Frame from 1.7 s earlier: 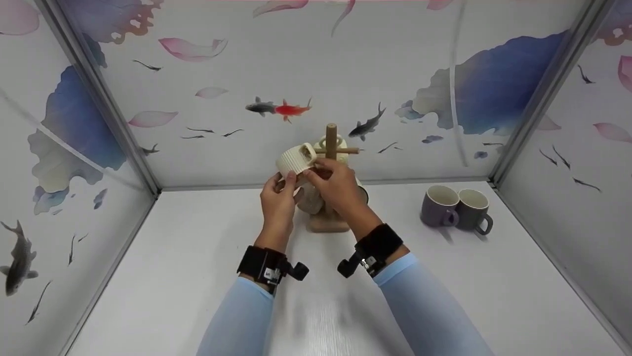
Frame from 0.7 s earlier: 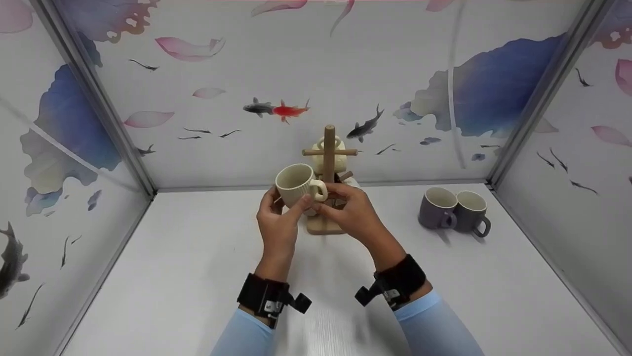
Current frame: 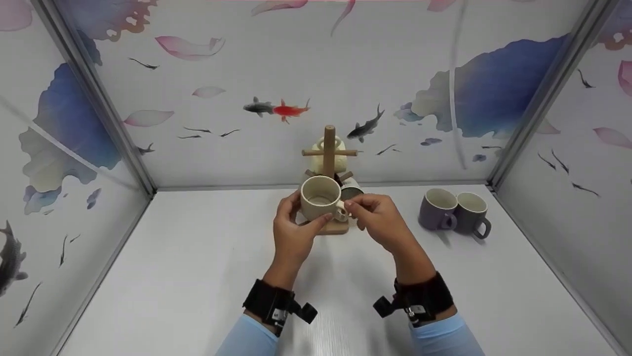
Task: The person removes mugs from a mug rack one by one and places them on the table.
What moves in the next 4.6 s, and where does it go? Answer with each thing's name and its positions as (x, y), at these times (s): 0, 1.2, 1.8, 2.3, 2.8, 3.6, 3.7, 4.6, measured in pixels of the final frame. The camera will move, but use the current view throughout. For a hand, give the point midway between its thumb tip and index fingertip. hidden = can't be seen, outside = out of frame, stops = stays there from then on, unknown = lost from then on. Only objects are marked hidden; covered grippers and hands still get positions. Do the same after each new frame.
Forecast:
ribbed cream mug: (321, 198) (338, 203) (361, 195) (389, 193) (403, 204) (403, 211) stops
left hand: (323, 202) (336, 207) (349, 216) (356, 225) (363, 231) (368, 233) (369, 234) (370, 241)
right hand: (349, 208) (359, 215) (380, 207) (402, 202) (414, 211) (412, 221) (412, 222) (419, 221)

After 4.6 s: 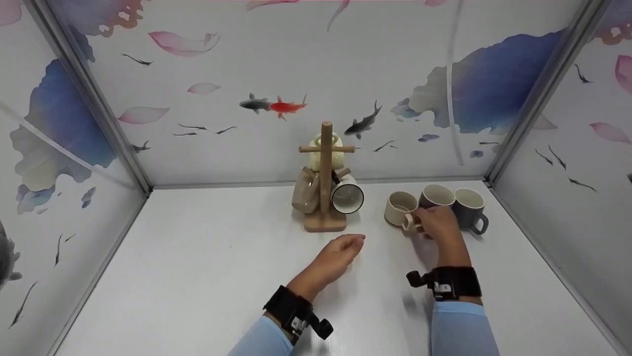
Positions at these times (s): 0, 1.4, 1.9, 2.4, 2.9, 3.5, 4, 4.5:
pale yellow mug: (327, 152) (327, 152) (327, 152) (315, 153) (303, 157) (299, 163) stops
glossy taupe mug: (306, 191) (306, 191) (306, 191) (306, 200) hidden hidden (311, 214) (315, 213)
left hand: (368, 237) (303, 149) (312, 150) (312, 157) (324, 164) (333, 174) (305, 195) (312, 199)
right hand: (417, 218) (324, 195) (324, 196) (331, 203) (338, 200) (343, 194) (344, 194) (345, 188)

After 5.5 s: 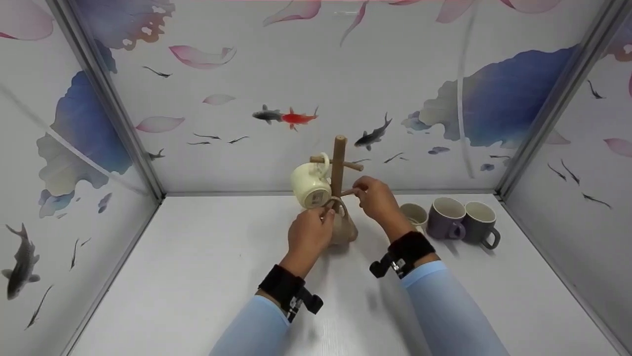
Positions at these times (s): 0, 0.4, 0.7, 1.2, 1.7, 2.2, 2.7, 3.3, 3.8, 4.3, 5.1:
pale yellow mug: (311, 185) (314, 181) (316, 187) (319, 186) (319, 189) (321, 197) (328, 199) stops
glossy taupe mug: (338, 226) (328, 225) (321, 227) (321, 226) (324, 224) (329, 228) (335, 228) (344, 226) stops
wooden mug rack: (337, 188) (337, 188) (338, 187) (339, 186) (339, 184) (334, 178) (331, 174) stops
left hand: (336, 217) (321, 191) (314, 162) (321, 159) (321, 162) (324, 171) (332, 173) (341, 172) (326, 178) (314, 184) (321, 187)
right hand: (357, 191) (351, 195) (330, 213) (329, 213) (333, 214) (338, 209) (343, 206) (356, 203) (355, 192) (355, 183) (349, 189)

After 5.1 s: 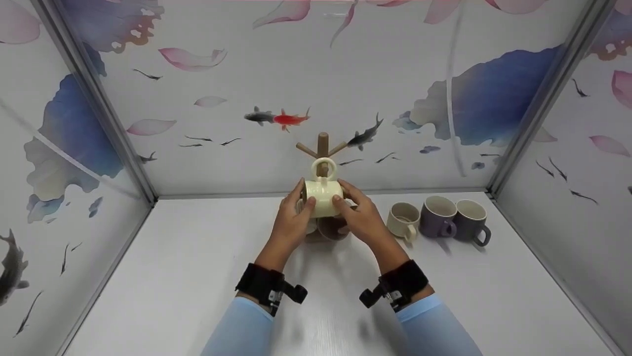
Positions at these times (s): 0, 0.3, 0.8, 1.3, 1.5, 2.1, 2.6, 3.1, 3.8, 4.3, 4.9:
pale yellow mug: (323, 197) (323, 197) (324, 195) (324, 199) (323, 202) (322, 210) (323, 205) (326, 204) (323, 204) (307, 194) (270, 197)
left hand: (313, 188) (314, 188) (314, 186) (315, 191) (314, 191) (317, 195) (310, 206) (329, 214) (333, 216) (325, 217) (292, 221)
right hand: (340, 189) (341, 189) (341, 188) (343, 193) (340, 197) (326, 214) (329, 213) (333, 212) (332, 213) (331, 209) (348, 198)

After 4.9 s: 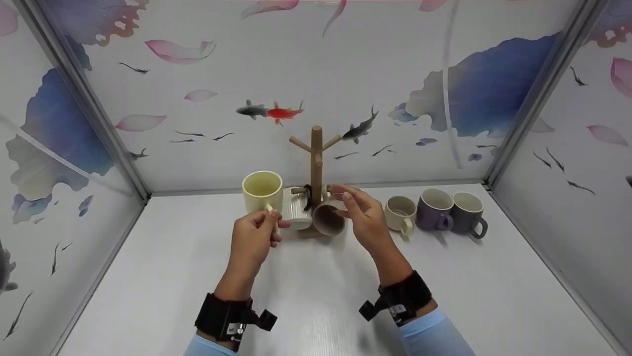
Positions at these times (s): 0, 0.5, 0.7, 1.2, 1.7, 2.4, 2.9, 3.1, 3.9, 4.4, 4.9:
pale yellow mug: (263, 193) (245, 204) (242, 209) (251, 221) stops
left hand: (286, 217) (261, 223) (258, 226) (262, 237) (263, 243) (262, 245) (252, 235) (253, 225) (317, 230) (323, 229) (323, 229)
right hand: (343, 192) (312, 212) (306, 218) (297, 231) (297, 232) (298, 232) (304, 226) (318, 213) (355, 201) (350, 206) (349, 208)

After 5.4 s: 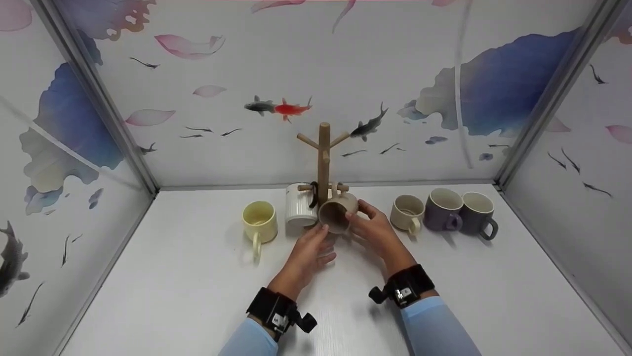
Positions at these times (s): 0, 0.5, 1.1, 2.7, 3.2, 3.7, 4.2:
glossy taupe mug: (338, 213) (343, 211) (351, 211) (347, 246) (350, 254) (342, 248) (331, 222)
left hand: (330, 225) (334, 225) (343, 224) (318, 214) (324, 232) (318, 228) (303, 215)
right hand: (356, 209) (362, 207) (370, 204) (347, 226) unknown

